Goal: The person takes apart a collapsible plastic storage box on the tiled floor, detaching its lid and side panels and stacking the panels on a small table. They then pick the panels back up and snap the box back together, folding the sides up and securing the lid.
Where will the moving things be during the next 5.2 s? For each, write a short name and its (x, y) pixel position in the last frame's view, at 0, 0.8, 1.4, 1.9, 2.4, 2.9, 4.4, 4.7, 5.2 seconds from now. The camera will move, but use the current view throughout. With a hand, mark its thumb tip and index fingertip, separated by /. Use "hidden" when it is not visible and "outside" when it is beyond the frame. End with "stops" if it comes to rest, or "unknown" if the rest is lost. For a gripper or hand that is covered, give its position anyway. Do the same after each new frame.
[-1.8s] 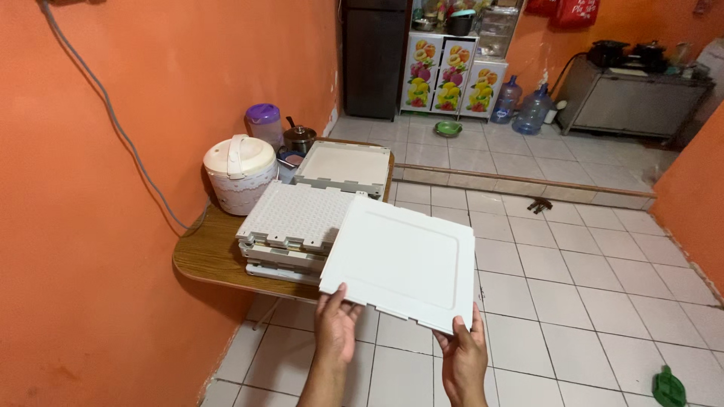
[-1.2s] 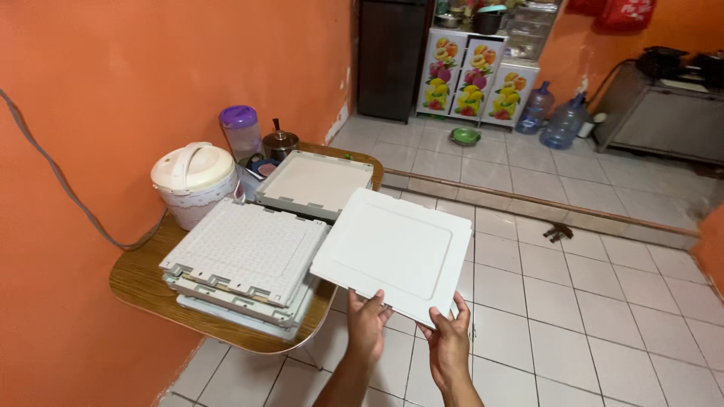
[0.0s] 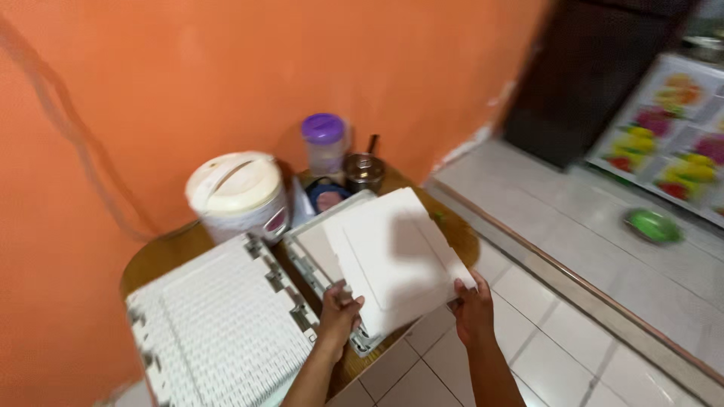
smooth white plastic panel: (396, 260) (377, 246) (376, 257) stops
left hand: (361, 300)/(342, 285) (365, 293)/(355, 279) outside unknown
right hand: (461, 283)/(466, 272) (419, 258)/(424, 247) (343, 331)/(343, 291) outside unknown

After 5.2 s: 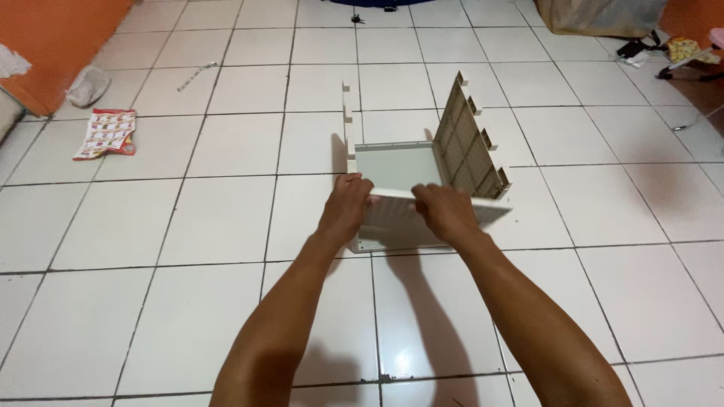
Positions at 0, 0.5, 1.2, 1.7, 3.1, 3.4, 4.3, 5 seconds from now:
woven white door panel with handle: (419, 217) (417, 220) (505, 98) hidden hidden hidden hidden hidden
left hand: (372, 199)/(368, 194) (378, 195)/(368, 158) (412, 100)/(394, 83) unknown
right hand: (414, 205)/(418, 208) (415, 196)/(422, 185) (621, 71)/(618, 76) unknown

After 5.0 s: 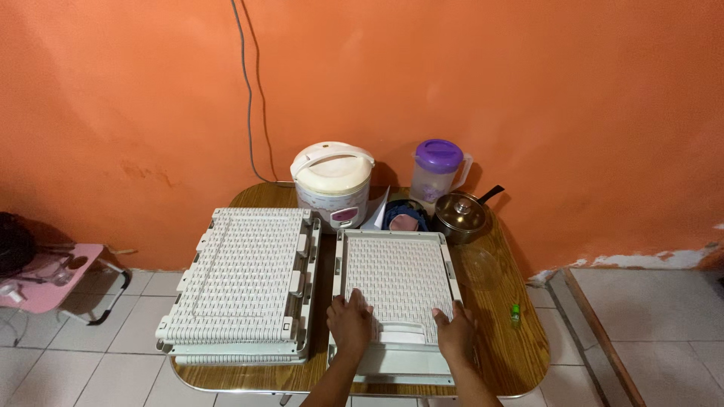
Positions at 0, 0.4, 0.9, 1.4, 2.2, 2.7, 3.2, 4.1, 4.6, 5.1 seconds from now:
left hand: (369, 310)/(356, 291) (371, 311)/(354, 292) (319, 332)/(306, 309) outside/(197, 379) outside unknown
right hand: (435, 310)/(456, 300) (428, 309)/(448, 298) (390, 336)/(428, 312) outside outside unknown

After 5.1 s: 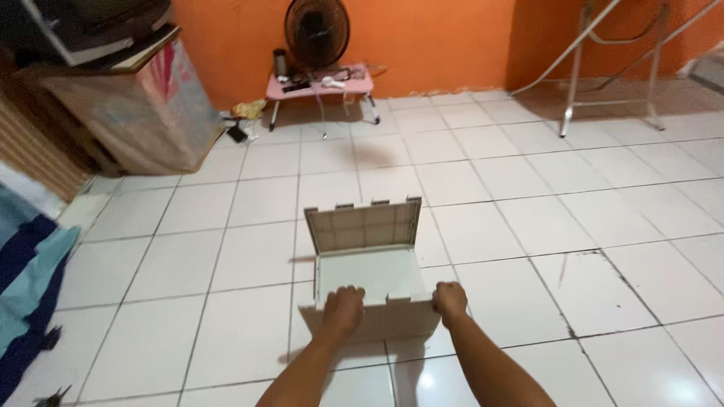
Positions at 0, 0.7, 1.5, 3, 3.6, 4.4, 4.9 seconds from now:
woven white side panel with tabs: (376, 319) (347, 221) (328, 181) (345, 180) (346, 179) (344, 142) (338, 131)
plastic box base with upright side: (368, 275) (368, 275) (368, 275) (345, 159) (346, 158) (351, 183) (347, 173)
left hand: (357, 306)/(360, 305) (316, 213)/(318, 209) (309, 180)/(309, 175) (315, 172)/(294, 176) (313, 178)/(297, 178) (309, 173)/(297, 173) (302, 160)/(293, 164)
right hand: (437, 284)/(436, 291) (389, 200)/(386, 207) (376, 164)/(373, 173) (390, 192)/(389, 190) (389, 188)/(390, 187) (391, 149)/(392, 158) (391, 167)/(386, 158)

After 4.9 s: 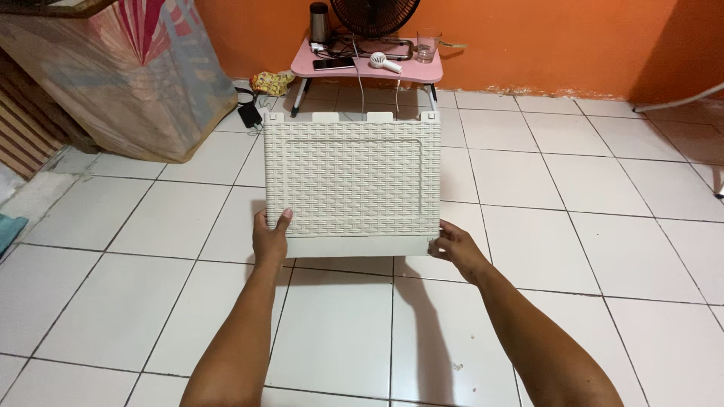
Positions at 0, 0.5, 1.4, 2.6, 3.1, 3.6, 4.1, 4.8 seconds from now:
woven white side panel with tabs: (352, 179) (347, 177) (339, 179) (335, 183) (339, 180) (360, 174) (360, 177) (365, 172)
plastic box base with upright side: (355, 246) (351, 244) (330, 248) (323, 252) (324, 251) (364, 244) (351, 247) (382, 237)
left hand: (289, 209)/(277, 209) (282, 207)/(266, 213) (418, 236)/(427, 222) (420, 239)/(419, 229) (418, 234)/(433, 211) (289, 226)/(289, 226) (294, 229)/(293, 233) (317, 236)/(308, 217)
right hand: (432, 242)/(427, 220) (425, 235)/(423, 218) (423, 240)/(418, 235) (415, 243)/(415, 239) (419, 240)/(420, 229) (440, 229)/(440, 216) (376, 235)/(384, 224) (317, 256)/(324, 257)

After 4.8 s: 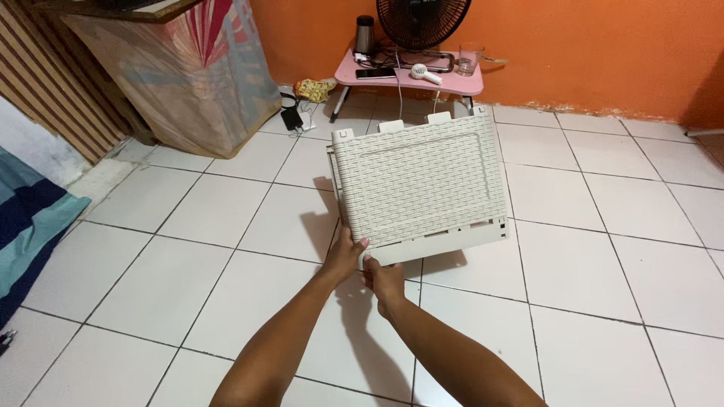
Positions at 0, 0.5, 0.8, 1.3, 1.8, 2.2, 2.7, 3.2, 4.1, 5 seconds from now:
woven white side panel with tabs: (419, 181) (427, 183) (425, 182) (427, 184) (429, 194) (430, 205) (413, 225) (414, 220) (411, 260) (414, 257)
plastic box base with upright side: (433, 245) (438, 247) (438, 247) (441, 249) (435, 264) (429, 276) (417, 296) (409, 220) stops
left hand: (366, 238)/(359, 219) (369, 240)/(360, 232) (371, 240)/(359, 228) (372, 241)/(360, 237) (368, 239)/(360, 236) (367, 245)/(361, 235) (344, 260)/(345, 251) (345, 257)/(348, 250) (356, 288)/(351, 284) (364, 303)/(354, 282)
right hand: (366, 257)/(371, 259) (371, 257)/(378, 252) (372, 257)/(374, 258) (372, 257)/(375, 259) (371, 269)/(371, 278) (381, 272)/(372, 281) (389, 295)/(379, 300) (501, 248)/(490, 261) (479, 279)/(484, 262) (473, 291)/(483, 278)

